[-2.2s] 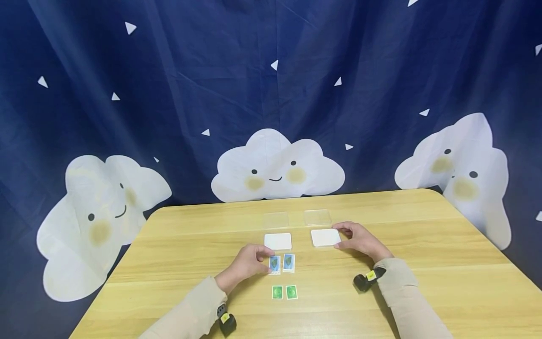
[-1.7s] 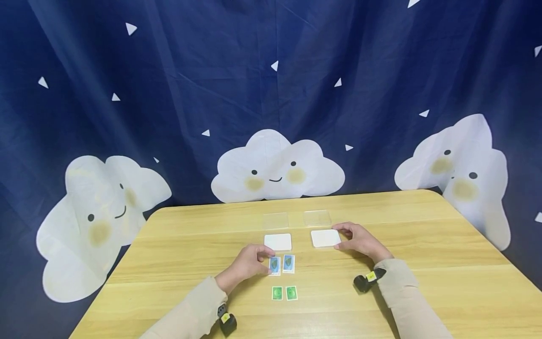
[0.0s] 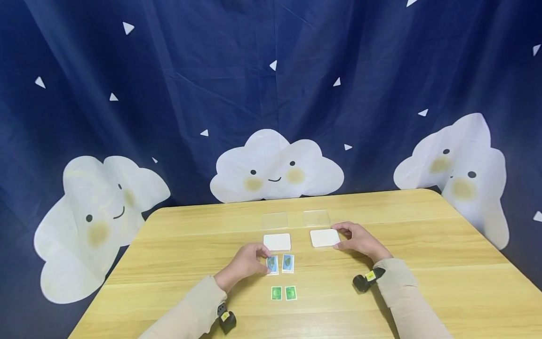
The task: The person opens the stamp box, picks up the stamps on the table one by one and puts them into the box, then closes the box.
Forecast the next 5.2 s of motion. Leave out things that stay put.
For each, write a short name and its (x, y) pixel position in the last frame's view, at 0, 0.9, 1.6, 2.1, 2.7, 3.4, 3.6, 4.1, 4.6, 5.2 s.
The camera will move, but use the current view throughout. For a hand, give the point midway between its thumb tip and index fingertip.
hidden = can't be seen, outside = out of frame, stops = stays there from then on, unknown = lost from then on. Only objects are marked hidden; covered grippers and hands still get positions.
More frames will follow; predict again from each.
blue stamp: (273, 266) (273, 265) (275, 262) (279, 257) (290, 249) (305, 238) (308, 237) (319, 233) (326, 229) (327, 230)
left hand: (268, 267) (268, 262) (269, 257) (272, 251) (283, 243) (299, 232) (302, 231) (313, 227) (320, 222) (320, 225)

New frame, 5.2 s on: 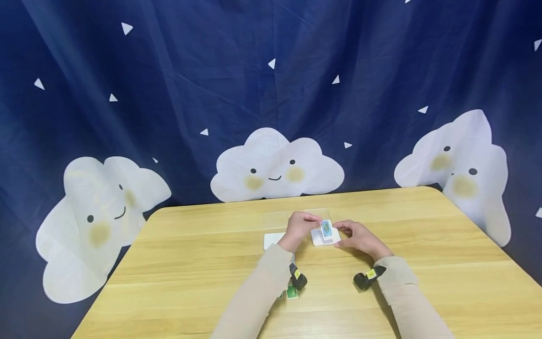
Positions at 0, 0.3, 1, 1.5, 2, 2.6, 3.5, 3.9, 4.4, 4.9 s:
left hand: (320, 224) (322, 225) (324, 227) (325, 228) (325, 229) (322, 228) (309, 224) (300, 232) (290, 247) (285, 253)

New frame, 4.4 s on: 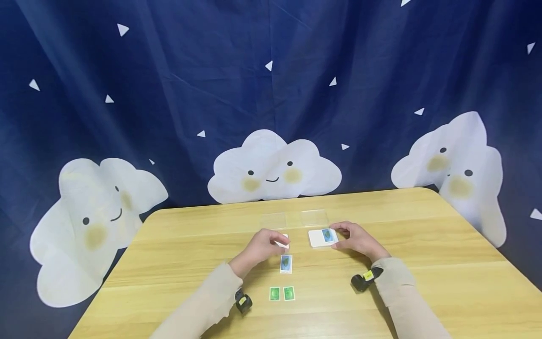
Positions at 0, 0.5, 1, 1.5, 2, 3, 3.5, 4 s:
left hand: (287, 248) (282, 255) (281, 261) (282, 264) (283, 264) (280, 265) (278, 261) (281, 255)

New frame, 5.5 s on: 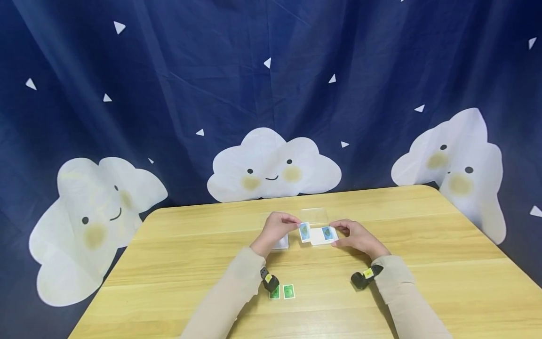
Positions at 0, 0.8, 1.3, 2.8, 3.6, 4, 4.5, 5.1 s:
blue stamp: (305, 232) (315, 231) stops
left hand: (298, 225) (308, 225) (310, 227) (309, 230) (307, 225) (298, 223) (281, 225) (265, 229)

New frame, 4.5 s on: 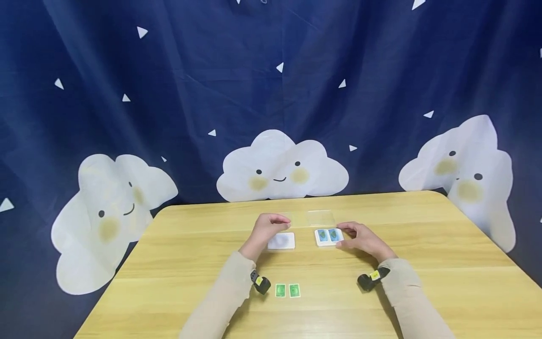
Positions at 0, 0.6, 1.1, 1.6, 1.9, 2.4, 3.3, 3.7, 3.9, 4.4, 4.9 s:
left hand: (288, 224) (273, 228) (271, 232) (268, 235) (268, 238) stops
right hand: (337, 236) (335, 231) (320, 245) (303, 266) (297, 278) (294, 288) stops

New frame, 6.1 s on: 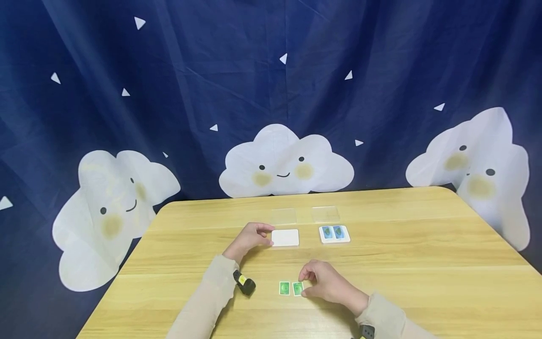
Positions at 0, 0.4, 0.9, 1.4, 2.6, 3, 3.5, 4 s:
green stamp: (298, 288) (298, 288) (298, 287) (299, 285) (296, 262) (294, 251) (290, 241) (286, 235)
right hand: (300, 291) (300, 291) (300, 290) (304, 283) (297, 258) (296, 246) (292, 238) (289, 232)

